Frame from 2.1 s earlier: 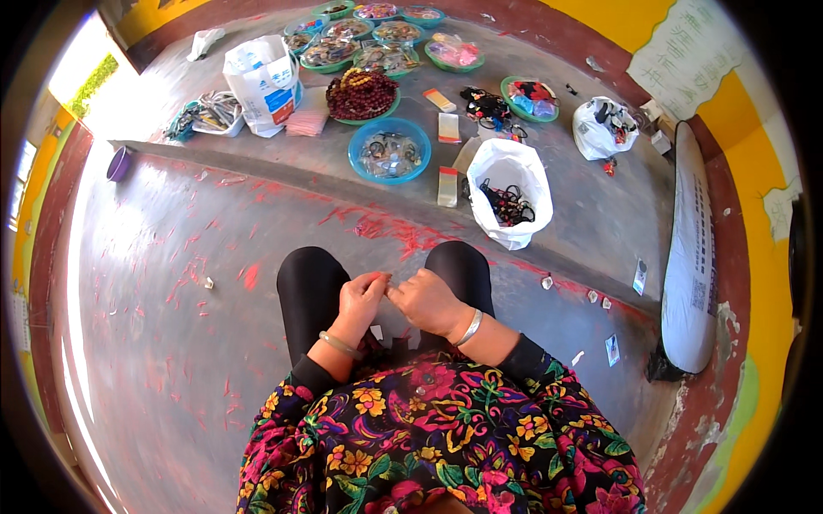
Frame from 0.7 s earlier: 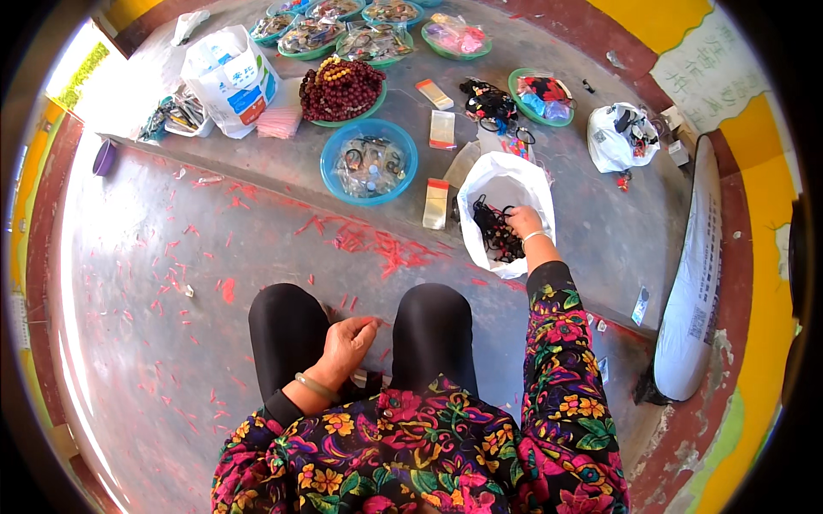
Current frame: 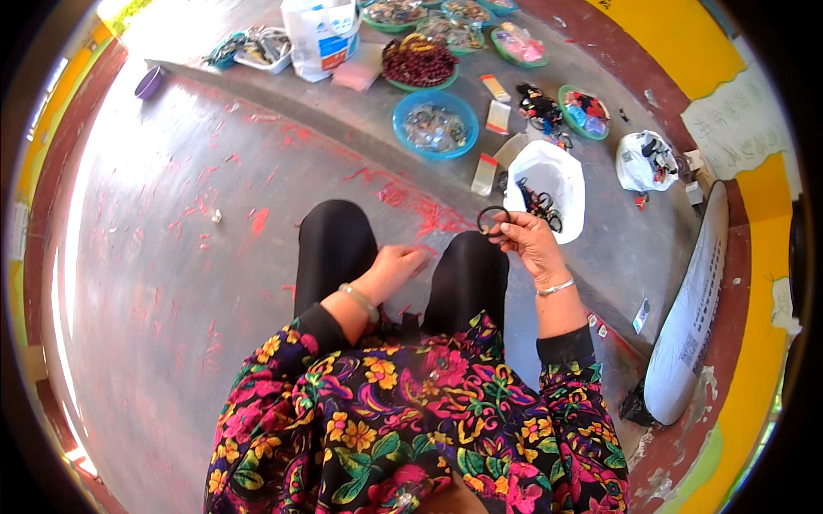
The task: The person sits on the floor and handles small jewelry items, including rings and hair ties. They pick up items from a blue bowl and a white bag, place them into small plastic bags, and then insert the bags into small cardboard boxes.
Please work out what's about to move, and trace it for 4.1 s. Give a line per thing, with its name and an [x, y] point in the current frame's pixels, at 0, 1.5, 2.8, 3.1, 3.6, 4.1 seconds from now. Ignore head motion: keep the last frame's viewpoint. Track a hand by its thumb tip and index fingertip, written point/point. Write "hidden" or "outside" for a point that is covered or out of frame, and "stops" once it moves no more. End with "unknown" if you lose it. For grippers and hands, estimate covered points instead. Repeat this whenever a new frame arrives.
black hair tie: [492, 220] [436, 261] [437, 273] [435, 272] [448, 246] [440, 245]
small clear plastic bag: hidden [433, 269] [432, 274] [432, 270] [432, 253] [429, 251]
left hand: [422, 255]/[427, 263] [434, 271]/[435, 270] [432, 283]/[443, 260] [432, 282]/[442, 258] [428, 265]/[431, 239] [424, 262]/[425, 245]
right hand: [504, 224]/[497, 218] [447, 260]/[444, 256] [453, 277]/[443, 270] [453, 272]/[444, 263] [454, 254]/[448, 242] [448, 254]/[442, 245]

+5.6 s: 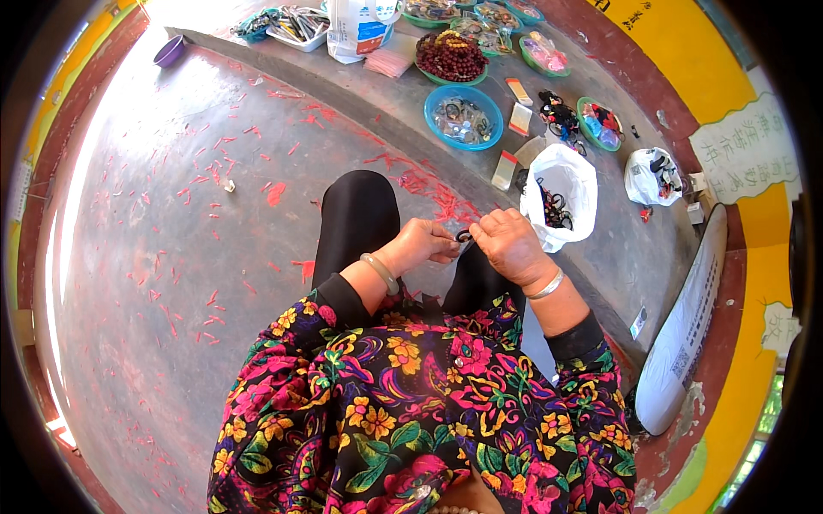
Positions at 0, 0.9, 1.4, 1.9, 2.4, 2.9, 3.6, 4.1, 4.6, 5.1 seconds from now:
black hair tie: [464, 236] [465, 235] [465, 233] [465, 233] [462, 235] [459, 239] [449, 239] stops
left hand: [454, 243]/[457, 243] [453, 240]/[458, 241] [454, 242]/[462, 237] [455, 242]/[463, 235] [455, 241]/[463, 235] [455, 239]/[462, 235] [445, 219]/[455, 229] stops
right hand: [484, 239]/[480, 230] [486, 237]/[479, 219] [480, 234]/[479, 221] [475, 234]/[473, 219] [473, 235]/[471, 223] [471, 235]/[464, 224] [469, 233]/[467, 224] [464, 229]/[463, 224] [456, 236]/[452, 237] [458, 228]/[452, 228]

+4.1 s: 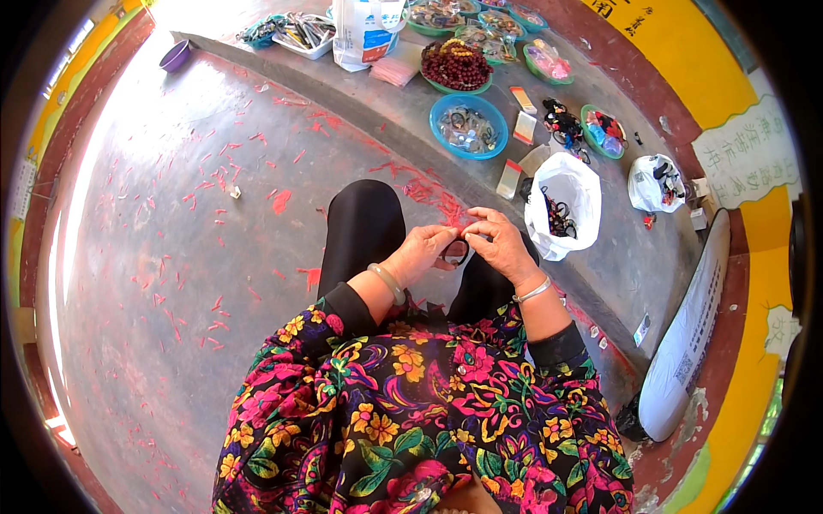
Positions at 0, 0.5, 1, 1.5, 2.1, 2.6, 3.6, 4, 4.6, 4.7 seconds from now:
small clear plastic bag: [454, 251] [454, 256] [455, 251] [454, 246] [454, 253] [451, 255] [457, 231] [457, 231] [452, 238] [451, 242]
left hand: [452, 230]/[463, 238] [454, 230]/[464, 239] [452, 228]/[462, 238] [449, 226]/[459, 232] [453, 230]/[463, 237] [453, 230]/[462, 238] [448, 227]/[453, 232] [452, 243]/[455, 242] [450, 228]/[451, 225] [447, 226]/[448, 225]
right hand: [470, 239]/[468, 233] [461, 246]/[457, 247] [463, 237]/[458, 237] [466, 229]/[462, 232] [471, 247]/[470, 241] [467, 253]/[466, 248] [473, 221]/[469, 224] [467, 223]/[462, 224] [462, 228]/[457, 228] [459, 230]/[455, 229]

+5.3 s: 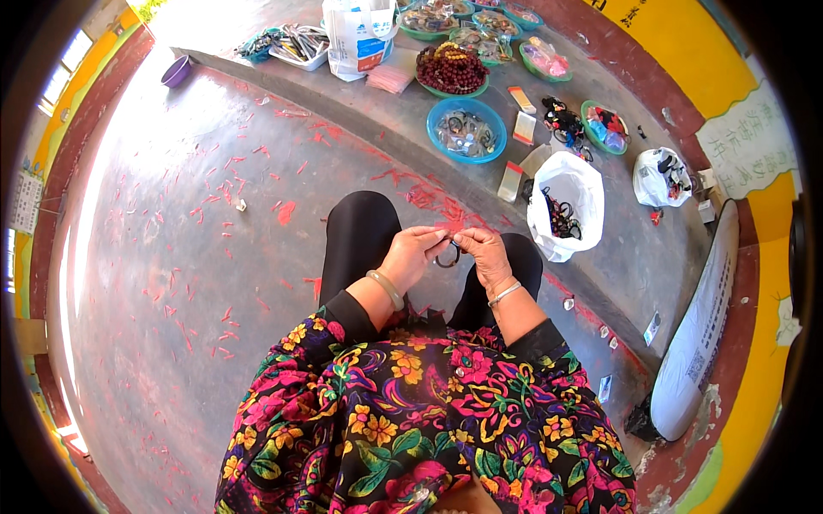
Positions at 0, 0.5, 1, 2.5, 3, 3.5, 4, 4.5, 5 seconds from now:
left hand: [438, 231]/[443, 230] [439, 231]/[444, 230] [436, 229]/[442, 229] [449, 251]/[451, 245] stops

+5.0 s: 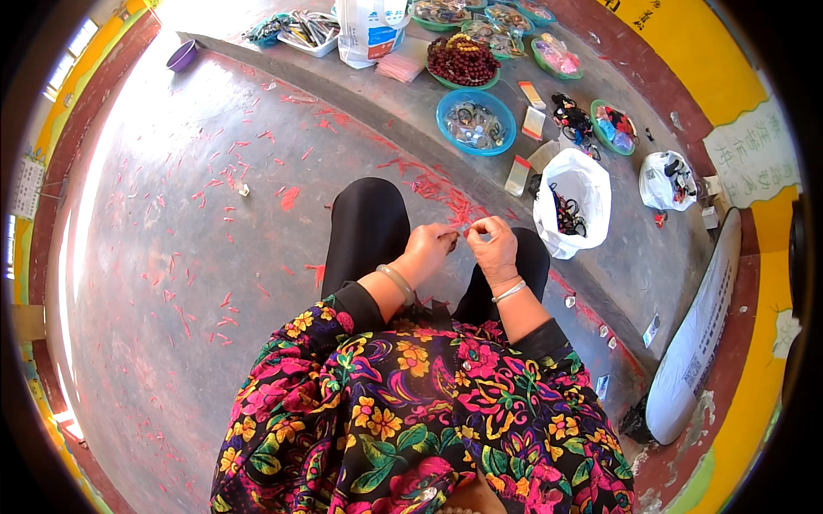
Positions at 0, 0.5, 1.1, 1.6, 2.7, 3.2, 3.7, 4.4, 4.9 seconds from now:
left hand: [454, 236]/[456, 234] [442, 218]/[447, 220] [444, 221]/[449, 223] [445, 224]/[448, 225] [443, 216]/[449, 218] [445, 219]/[450, 218] [449, 224]/[453, 224] stops
right hand: [474, 230]/[476, 230] [500, 202]/[500, 203] [489, 211]/[492, 200] [480, 200]/[486, 196] [478, 207]/[473, 208] [464, 223]/[463, 221] [463, 227]/[460, 220] [471, 229]/[465, 224] [472, 222]/[464, 216]

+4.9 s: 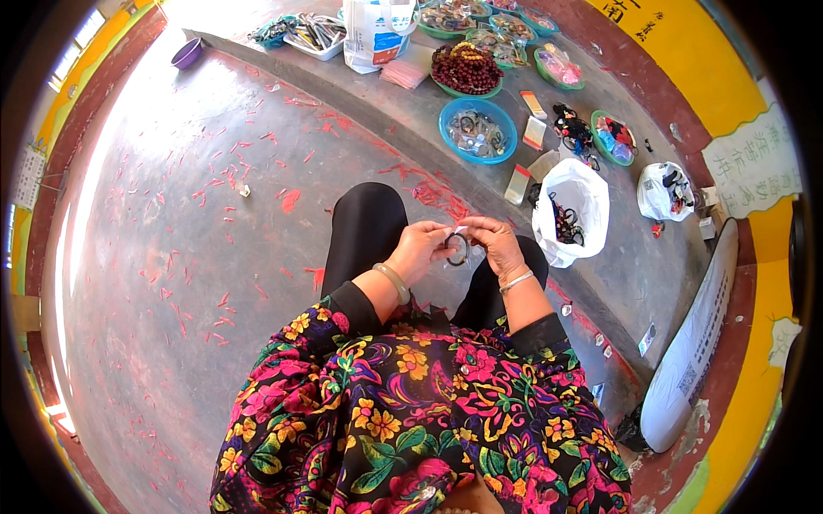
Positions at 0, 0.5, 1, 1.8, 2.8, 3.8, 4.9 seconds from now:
black hair tie: [457, 249] [455, 250] [456, 249] [455, 249] [457, 249] [453, 223] [457, 234]
small clear plastic bag: [457, 247] [455, 246] [456, 247] [455, 246] [457, 247] [454, 224] [459, 236]
left hand: [447, 228]/[451, 232] [452, 230]/[454, 233] [450, 229]/[455, 232] [453, 229]/[456, 231] [453, 233]/[453, 237] [435, 213]/[441, 207] [436, 227]/[438, 223]
right hand: [472, 229]/[465, 223] [462, 233]/[461, 232] [468, 229]/[466, 229] [465, 231]/[464, 231] [464, 229]/[462, 230] [470, 231]/[468, 233] [483, 239]/[482, 242]

